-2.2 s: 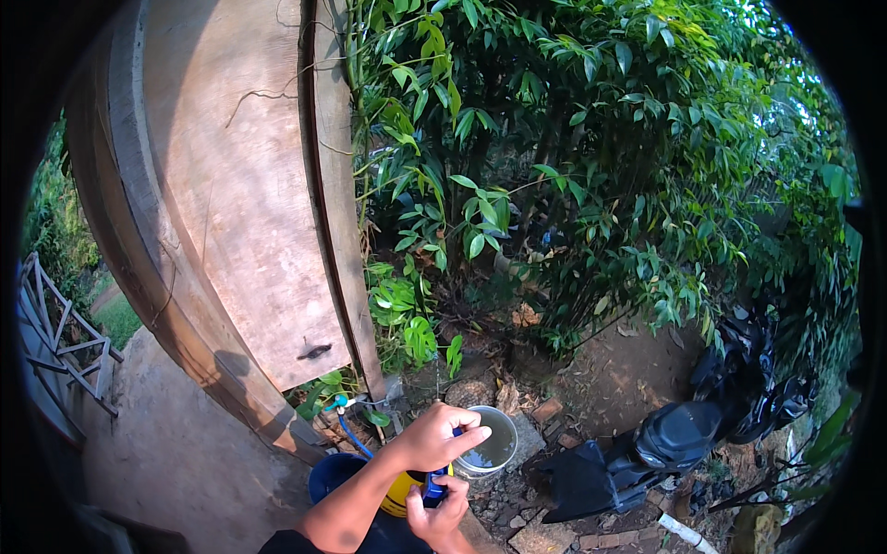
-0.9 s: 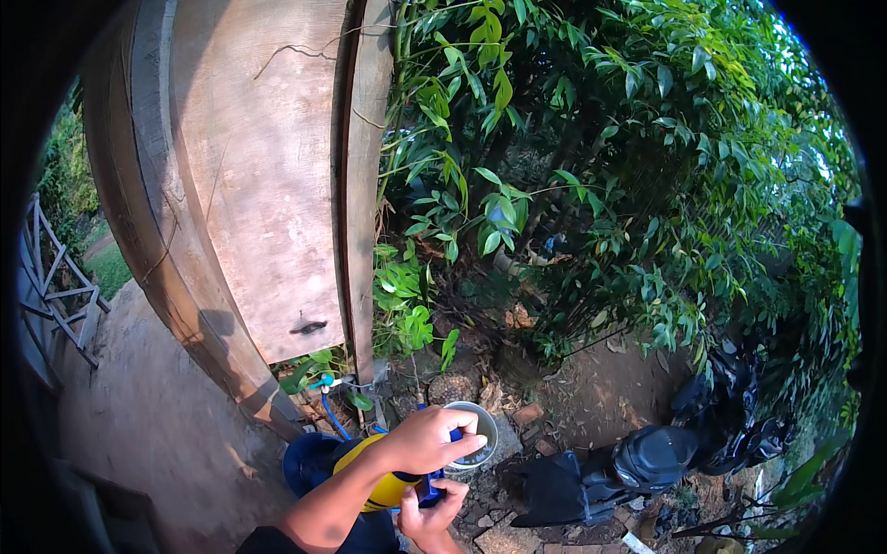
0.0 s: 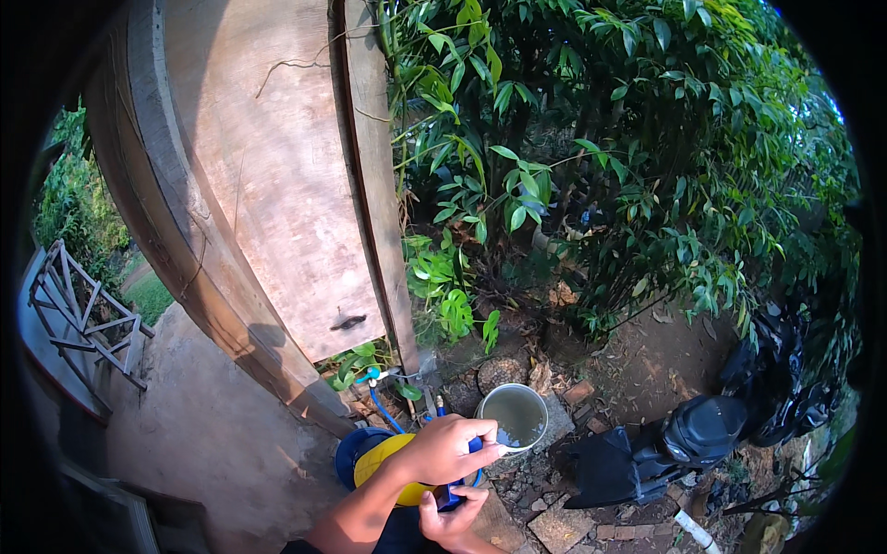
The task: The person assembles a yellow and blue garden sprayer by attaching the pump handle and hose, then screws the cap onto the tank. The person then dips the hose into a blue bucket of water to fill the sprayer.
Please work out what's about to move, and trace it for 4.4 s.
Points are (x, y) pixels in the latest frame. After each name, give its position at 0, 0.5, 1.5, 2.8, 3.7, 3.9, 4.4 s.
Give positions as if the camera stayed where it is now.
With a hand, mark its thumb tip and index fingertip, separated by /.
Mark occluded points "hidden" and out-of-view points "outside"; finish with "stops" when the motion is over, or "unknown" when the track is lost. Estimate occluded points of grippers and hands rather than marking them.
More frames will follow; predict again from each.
yellow and blue garden sprayer: (412, 474) (436, 483) (499, 472) (503, 465) (505, 447) stops
left hand: (502, 451)/(484, 449) (508, 454)/(486, 453) (633, 442)/(588, 451) (572, 466)/(562, 456) (583, 432)/(572, 426) stops
right hand: (416, 495)/(449, 490) (457, 486)/(464, 476) (455, 474)/(433, 475) (492, 459)/(468, 459) (508, 439)/(484, 446) stops

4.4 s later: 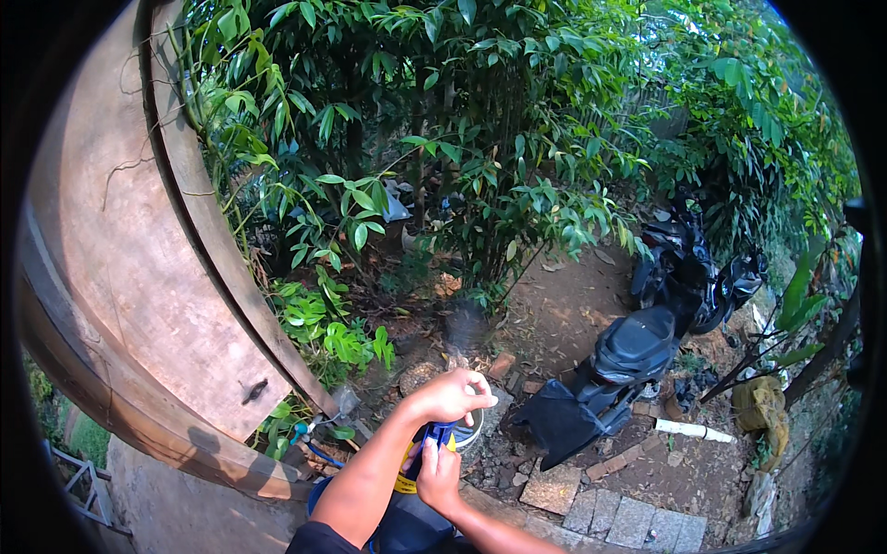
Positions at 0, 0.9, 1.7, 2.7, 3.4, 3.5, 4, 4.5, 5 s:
yellow and blue garden sprayer: (427, 449) (437, 445) (410, 470) (421, 476) (447, 467) (445, 467) (436, 459) stops
left hand: (495, 403)/(486, 403) (500, 404)/(492, 407) (511, 395)/(506, 393) (507, 424)/(514, 419) (514, 425)/(522, 423) (512, 425)/(520, 421) (503, 420)/(511, 418) (501, 414)/(511, 412) (497, 410)/(507, 409)
right hand: (426, 440)/(413, 455) (427, 443)/(416, 457) (420, 464)/(398, 498) (422, 465)/(403, 496) (462, 447)/(441, 474) (461, 448)/(438, 475) (450, 441)/(424, 464) stops

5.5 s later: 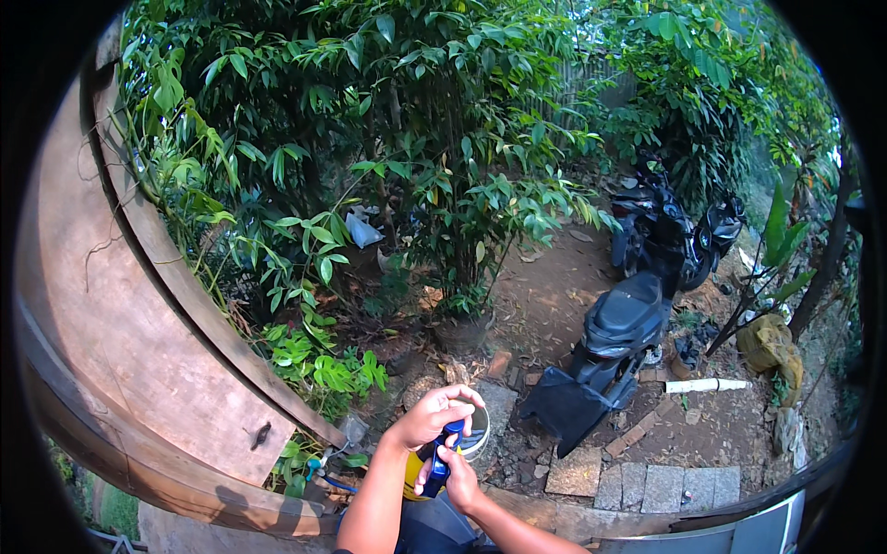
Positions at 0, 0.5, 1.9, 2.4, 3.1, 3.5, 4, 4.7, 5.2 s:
yellow and blue garden sprayer: (432, 465) (434, 467) (420, 495) (443, 478) (447, 471) (442, 474) (431, 476) (430, 481) (442, 481)
left hand: (472, 409)/(481, 405) (482, 406)/(488, 406) (511, 420)/(509, 410) (511, 445)/(518, 444) (484, 431)/(482, 445) (481, 432)/(481, 445) (480, 431)/(477, 443) (476, 438)/(477, 448) (473, 443)/(474, 452)
right hand: (442, 448)/(423, 474) (451, 448)/(429, 484) (426, 486)/(413, 515) (467, 474)/(443, 498) (463, 459)/(443, 486) (464, 462)/(443, 485) (466, 460)/(445, 486) (463, 467)/(443, 492) (459, 470)/(441, 495)

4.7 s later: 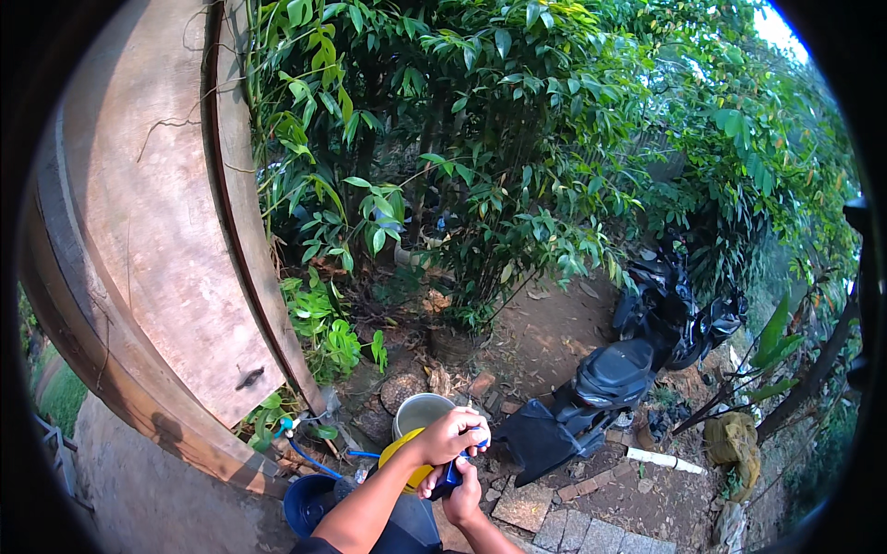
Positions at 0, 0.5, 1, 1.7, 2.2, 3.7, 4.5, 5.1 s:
yellow and blue garden sprayer: (427, 465) (438, 468) (435, 473) (446, 479) (451, 482) (503, 461) (469, 458) (506, 475)
left hand: (487, 434)/(481, 445) (482, 438)/(476, 448) (481, 454)/(473, 456) (486, 461)/(477, 464) (487, 462)/(482, 466) (526, 453)/(507, 464) (499, 458)/(474, 472) (505, 461)/(507, 463)
right hand: (460, 460)/(433, 480) (454, 463)/(430, 483) (449, 466)/(429, 478) (435, 476)/(411, 493) (451, 479)/(425, 496) (476, 479)/(463, 489) (436, 475)/(432, 473) (472, 495)/(466, 507)

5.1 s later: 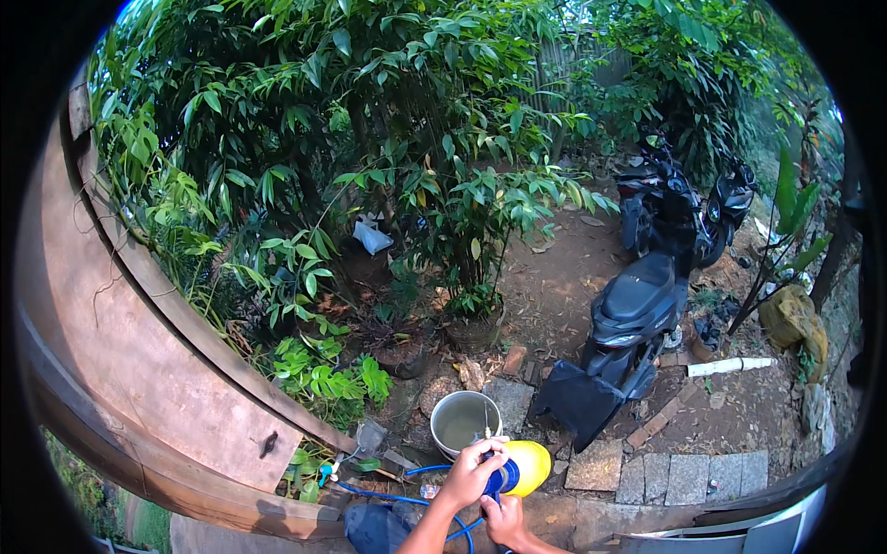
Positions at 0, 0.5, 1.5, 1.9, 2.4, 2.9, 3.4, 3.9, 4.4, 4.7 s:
yellow and blue garden sprayer: (511, 470) (502, 470) (511, 459) (499, 464) (509, 464) (503, 454) (496, 456) (493, 451) (488, 454) (485, 456)
left hand: (500, 458)/(506, 459) (490, 475)/(498, 471) (506, 452)/(512, 452) (502, 462)/(504, 456) (511, 462)/(516, 459) (515, 454)/(516, 449) (509, 453)/(510, 448) (504, 448)/(506, 443) stops
right hand: (481, 498)/(483, 510) (481, 500)/(482, 513) (495, 500)/(495, 484) (487, 512)/(489, 496) (501, 510)/(502, 495) (502, 487)/(502, 491) (502, 480)/(495, 491) (501, 473)/(489, 481) (494, 480)/(485, 481) (492, 479)/(483, 477)

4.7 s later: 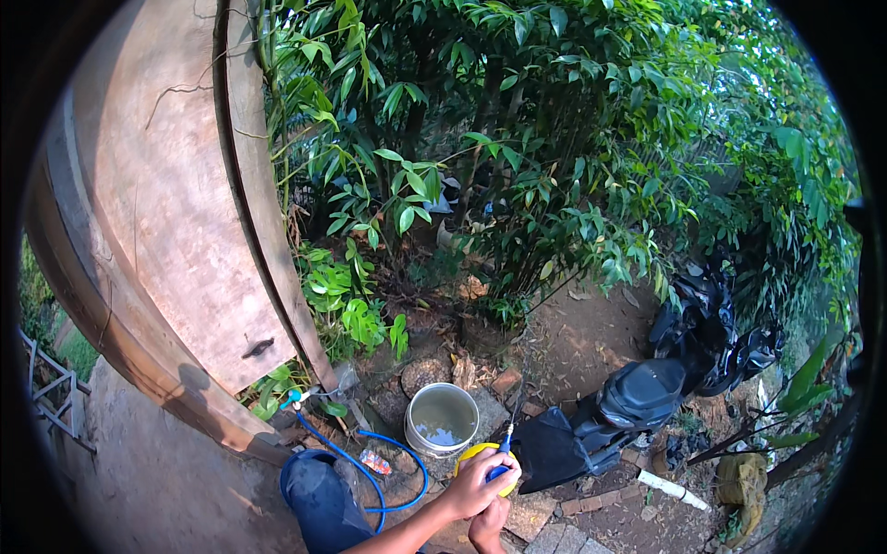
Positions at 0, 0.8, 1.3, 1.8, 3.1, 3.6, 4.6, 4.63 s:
yellow and blue garden sprayer: (492, 471) (498, 470) (493, 471) (511, 481) (488, 458) (491, 465) (483, 480) (483, 480)
left hand: (516, 474)/(512, 469) (519, 477)/(516, 471) (510, 477)/(508, 473) (533, 488)/(530, 480) (514, 467)/(513, 459) (511, 462)/(511, 457) (503, 483)/(504, 476) (503, 483)/(504, 476)
right hand: (486, 495)/(473, 487) (487, 495)/(476, 490) (480, 494)/(466, 496) (504, 499)/(481, 511) (486, 477)/(466, 486) (486, 479)/(465, 487) (483, 495)/(457, 509) (483, 495)/(457, 507)

